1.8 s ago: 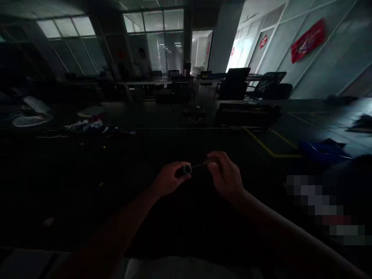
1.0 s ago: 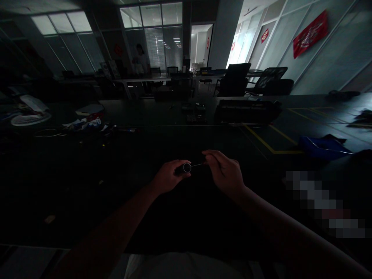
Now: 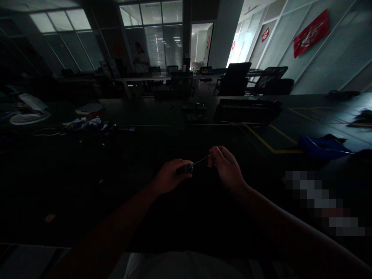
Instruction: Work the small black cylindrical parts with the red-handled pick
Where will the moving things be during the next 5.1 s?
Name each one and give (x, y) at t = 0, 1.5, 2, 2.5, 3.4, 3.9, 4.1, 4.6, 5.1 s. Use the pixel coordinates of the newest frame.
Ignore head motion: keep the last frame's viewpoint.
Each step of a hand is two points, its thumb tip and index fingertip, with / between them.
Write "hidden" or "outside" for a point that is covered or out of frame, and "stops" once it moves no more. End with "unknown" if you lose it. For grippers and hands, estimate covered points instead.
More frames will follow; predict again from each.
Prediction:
left hand: (191, 175)/(194, 165) (189, 173)/(191, 162) (189, 171)/(190, 161) stops
right hand: (214, 146)/(209, 153) (209, 156)/(203, 156) (208, 155)/(207, 153) (209, 150)/(207, 152) (206, 156)/(201, 159) (213, 146)/(208, 154) (212, 148)/(206, 154) (209, 151)/(205, 158) (207, 155)/(202, 157)

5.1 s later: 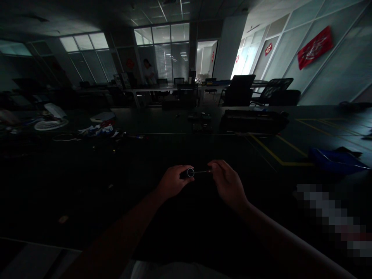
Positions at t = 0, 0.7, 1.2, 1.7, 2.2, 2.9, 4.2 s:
right hand: (213, 164)/(208, 167) (211, 168)/(212, 167) (214, 165)/(212, 166) (214, 163)/(212, 163) (218, 155)/(214, 162) (220, 160)/(215, 162) (209, 169)/(205, 170)

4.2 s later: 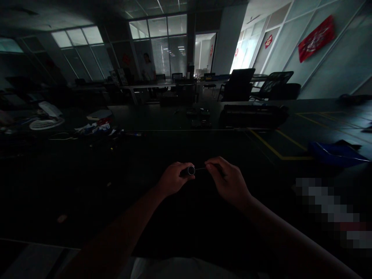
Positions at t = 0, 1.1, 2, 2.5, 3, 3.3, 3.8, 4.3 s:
red-handled pick: (206, 168) (208, 164) (207, 164) (209, 167) (210, 167) (210, 165) (212, 161) (213, 162)
right hand: (208, 165)/(204, 167) (212, 161)/(210, 162) (211, 160)/(208, 163) (211, 161)/(209, 167) (216, 158)/(208, 159) (214, 161)/(213, 161) (222, 148)/(218, 157) (221, 154)/(216, 159)

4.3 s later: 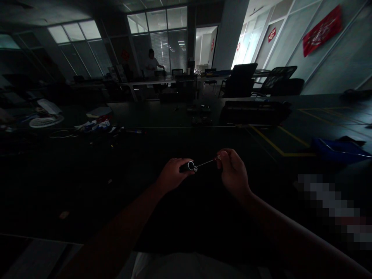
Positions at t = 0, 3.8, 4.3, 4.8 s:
small black cylindrical part: hidden (88, 147) (197, 163) (198, 173)
red-handled pick: (214, 159) (221, 157) (227, 162) (219, 161)
left hand: (194, 172)/(193, 162) (100, 148)/(97, 142) (205, 171)/(203, 158) (205, 180)/(206, 167)
right hand: (223, 151)/(217, 156) (221, 149)/(217, 151) (230, 149)/(228, 155) (222, 156)/(219, 156)

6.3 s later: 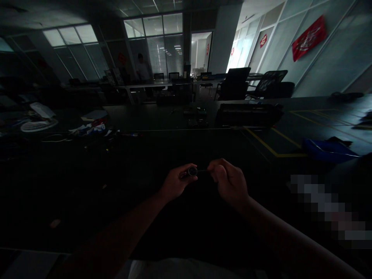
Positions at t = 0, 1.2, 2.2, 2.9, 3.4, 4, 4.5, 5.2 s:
red-handled pick: (210, 170) (212, 166) (213, 161) (209, 165) (210, 165) (210, 166) (213, 161) (208, 165)
right hand: (214, 165)/(208, 171) (214, 158)/(211, 164) (220, 154)/(215, 157) (210, 161)/(208, 164) (214, 159)/(206, 156) (214, 158)/(207, 158) (220, 148)/(214, 159) (209, 159)/(209, 164)

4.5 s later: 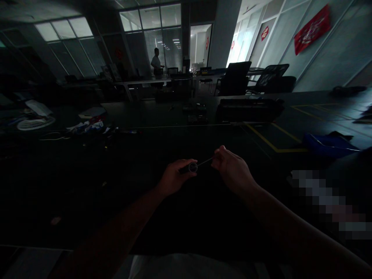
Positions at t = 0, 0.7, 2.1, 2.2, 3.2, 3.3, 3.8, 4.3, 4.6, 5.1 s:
red-handled pick: (212, 157) (207, 162) (207, 164) (207, 164) (213, 157) (213, 158) (205, 162) (207, 163) stops
right hand: (220, 144)/(214, 155) (209, 155)/(209, 160) (210, 159)/(205, 155) (210, 159)/(206, 158) (221, 148)/(216, 155) (220, 149)/(215, 154) (206, 159)/(208, 161) (208, 157)/(206, 160) (209, 159)/(204, 152) (209, 157)/(204, 151)

